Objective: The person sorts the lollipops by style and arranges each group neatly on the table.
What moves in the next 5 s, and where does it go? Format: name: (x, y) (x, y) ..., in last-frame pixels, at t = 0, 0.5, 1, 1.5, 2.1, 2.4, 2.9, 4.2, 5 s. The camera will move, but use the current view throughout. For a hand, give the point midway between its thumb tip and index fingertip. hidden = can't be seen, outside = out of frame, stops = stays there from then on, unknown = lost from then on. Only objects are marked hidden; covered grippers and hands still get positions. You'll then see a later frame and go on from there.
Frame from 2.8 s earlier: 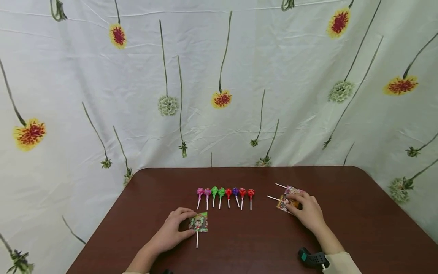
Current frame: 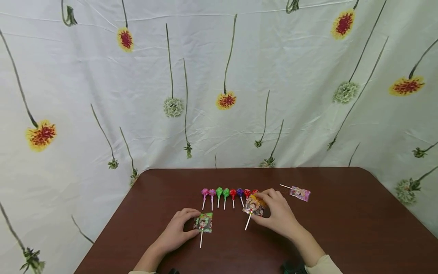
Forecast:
flat lollipop in orange wrapper: (254, 206) (233, 218) (222, 226) stops
right hand: (244, 206) (223, 217) (211, 225) (211, 226) (212, 222) (212, 222) (212, 217) (286, 178) (289, 190)

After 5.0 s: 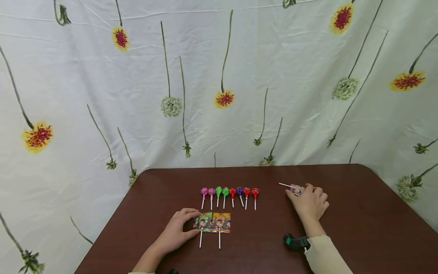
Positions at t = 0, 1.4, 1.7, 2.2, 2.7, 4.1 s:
flat lollipop in pink wrapper: (298, 190) (295, 189) (287, 187) (286, 187) (288, 187) (251, 208)
right hand: (289, 188) (288, 187) (288, 188) (277, 185) (278, 186) (242, 209)

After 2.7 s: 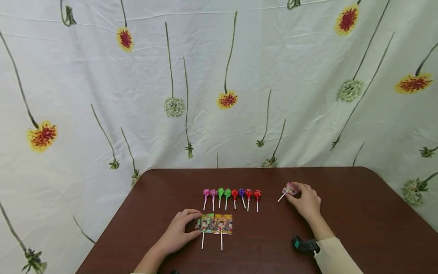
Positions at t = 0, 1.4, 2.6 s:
flat lollipop in pink wrapper: (290, 190) (253, 210) (240, 224)
right hand: (281, 188) (244, 210) (231, 228)

